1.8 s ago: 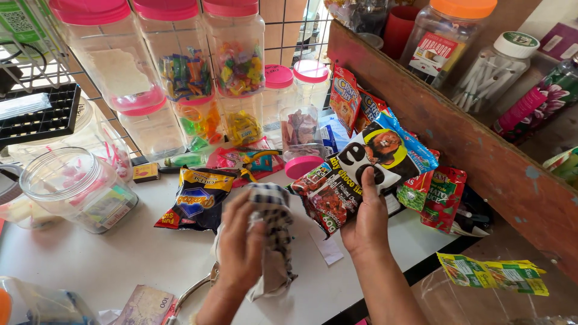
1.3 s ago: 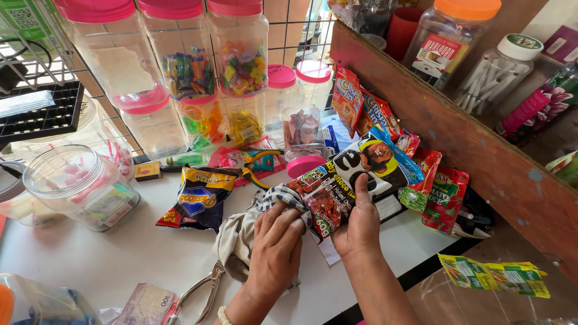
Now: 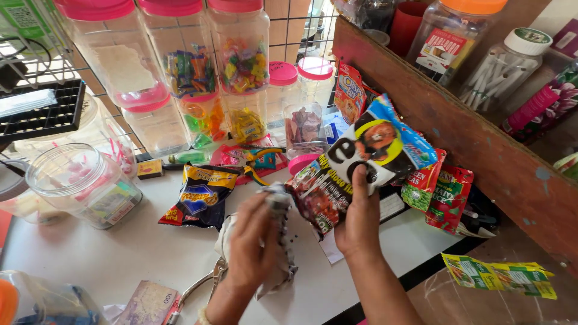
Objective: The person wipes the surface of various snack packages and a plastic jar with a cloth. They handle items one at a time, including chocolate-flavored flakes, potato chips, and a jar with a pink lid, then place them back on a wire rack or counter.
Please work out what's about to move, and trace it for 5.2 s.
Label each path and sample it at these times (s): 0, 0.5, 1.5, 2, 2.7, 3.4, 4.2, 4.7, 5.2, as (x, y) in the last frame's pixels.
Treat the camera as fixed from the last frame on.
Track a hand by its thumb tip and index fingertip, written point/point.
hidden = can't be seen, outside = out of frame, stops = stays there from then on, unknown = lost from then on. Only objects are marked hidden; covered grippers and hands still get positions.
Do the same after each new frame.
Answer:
choco flakes snack bag with lion picture: (359, 167) (326, 176) (333, 179) (326, 182) (319, 204) (328, 209) (336, 193) stops
grey checkered cloth: (264, 239) (252, 226) (255, 229) (254, 232) (253, 237) (249, 250) (260, 234) stops
left hand: (275, 226)/(276, 203) (312, 220)/(291, 185) (331, 237)/(314, 195) (328, 229)/(312, 182) (311, 197)/(301, 160) (314, 229)/(307, 208) (342, 256)/(324, 204) (336, 239)/(320, 192) (342, 249)/(326, 198)
right hand: (364, 168)/(355, 155) (329, 193)/(321, 178) (353, 192)/(324, 179) (330, 197)/(319, 179) (340, 198)/(309, 193) (385, 164)/(349, 149) (352, 196)/(335, 165) (344, 200)/(312, 186) (351, 201)/(327, 170)

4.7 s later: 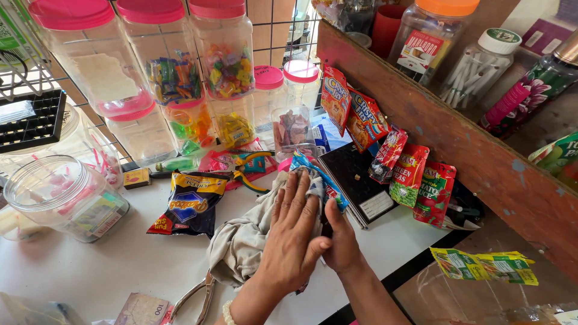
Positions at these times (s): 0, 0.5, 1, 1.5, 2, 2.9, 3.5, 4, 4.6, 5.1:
choco flakes snack bag with lion picture: (325, 197) (328, 197) (327, 198) (309, 231) (316, 226) (312, 225) (317, 224) (315, 224) (323, 189) (326, 200)
grey checkered cloth: (253, 233) (255, 233) (255, 236) (243, 245) (249, 238) (240, 255) (247, 233) (248, 233) (246, 242) (260, 238)
left hand: (328, 238)/(312, 192) (335, 248)/(318, 198) (335, 237)/(318, 194) (294, 194)/(281, 171) (316, 214)/(289, 179) (305, 222)/(300, 207) (313, 218)/(302, 201) (312, 212)/(303, 199) (316, 232)/(296, 212) (326, 236)/(320, 205)
right hand: (335, 199)/(304, 186) (342, 200)/(318, 171) (339, 200)/(304, 190) (347, 205)/(306, 193) (338, 196)/(314, 181) (362, 174)/(342, 158) (333, 201)/(314, 197) (338, 189)/(300, 183) (326, 193)/(348, 156) (334, 204)/(312, 166)

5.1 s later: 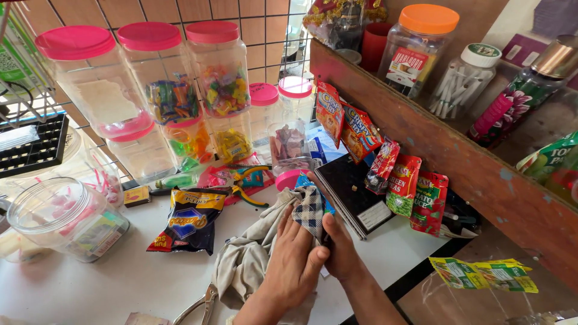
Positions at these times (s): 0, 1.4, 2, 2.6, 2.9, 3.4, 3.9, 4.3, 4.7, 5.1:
choco flakes snack bag with lion picture: (323, 209) (324, 195) (333, 61) outside outside outside outside outside outside outside
grey checkered cloth: (260, 248) (251, 256) hidden hidden hidden hidden hidden hidden hidden hidden
left hand: (324, 245)/(318, 214) (315, 254)/(292, 231) (321, 126)/(303, 78) outside outside outside outside outside outside outside
right hand: (330, 213)/(309, 176) (378, 166)/(355, 142) (361, 74)/(354, 40) outside outside outside outside outside outside outside

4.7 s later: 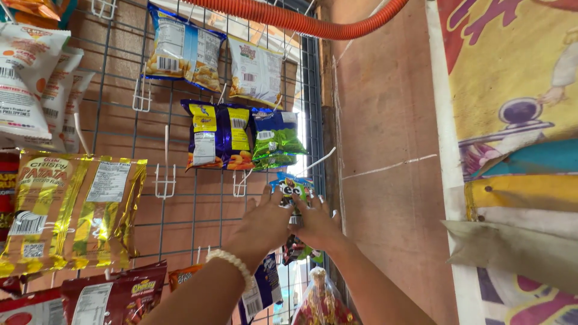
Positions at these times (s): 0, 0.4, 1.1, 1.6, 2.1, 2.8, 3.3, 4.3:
blue Roller Coaster snack bag: (260, 289) (260, 289) (260, 289) (266, 261) (268, 293) outside outside outside
left hand: (289, 233)/(291, 206) (271, 296)/(274, 255) outside outside/(240, 295) outside/(226, 313) outside outside outside
right hand: (289, 231)/(293, 195) (272, 284)/(273, 248) outside/(266, 293) (276, 267)/(270, 279) (282, 312)/(269, 320) outside outside outside

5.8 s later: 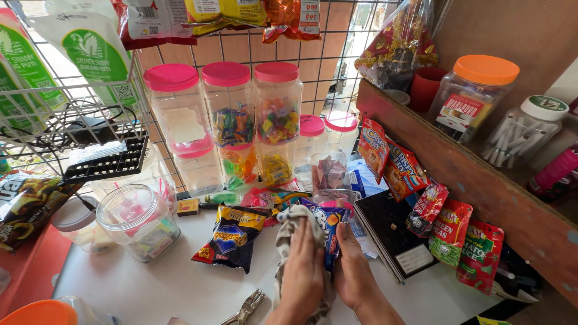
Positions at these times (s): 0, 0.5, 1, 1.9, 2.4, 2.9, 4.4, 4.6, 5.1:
grey checkered cloth: (296, 253) (293, 238) (301, 237) (298, 280) (312, 273) hidden hidden hidden hidden
blue Roller Coaster snack bag: (327, 230) (332, 232) (325, 210) (316, 235) (344, 187) (334, 84) outside stops
left hand: (321, 251)/(309, 222) (323, 240)/(317, 207) (337, 265)/(339, 231) (282, 212)/(287, 201) (317, 237)/(297, 189) (324, 101)/(319, 89) outside outside outside
right hand: (344, 223)/(326, 217) (338, 220)/(317, 211) (354, 206)/(320, 211) (334, 221)/(318, 214) (374, 177)/(351, 170) (354, 57)/(357, 62) outside outside outside

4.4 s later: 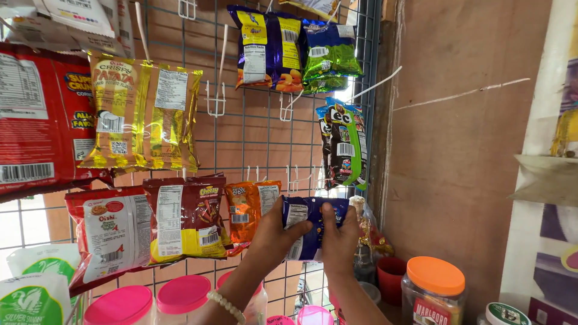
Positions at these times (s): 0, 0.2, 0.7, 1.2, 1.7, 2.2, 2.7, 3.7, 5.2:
blue Roller Coaster snack bag: (312, 227) (313, 227) (314, 207) (312, 204) (309, 201) (309, 203) (303, 209) hidden hidden
left hand: (310, 224)/(300, 212) (310, 224)/(299, 212) (311, 182)/(301, 183) (307, 180)/(299, 180) (305, 178)/(296, 182) (308, 205)/(290, 192) (298, 295)/(307, 255) outside outside
right hand: (326, 206)/(329, 211) (326, 208)/(330, 212) (326, 183)/(328, 189) (324, 179)/(324, 185) (323, 178)/(325, 182) (314, 194)/(321, 208) (302, 291)/(314, 242) outside outside

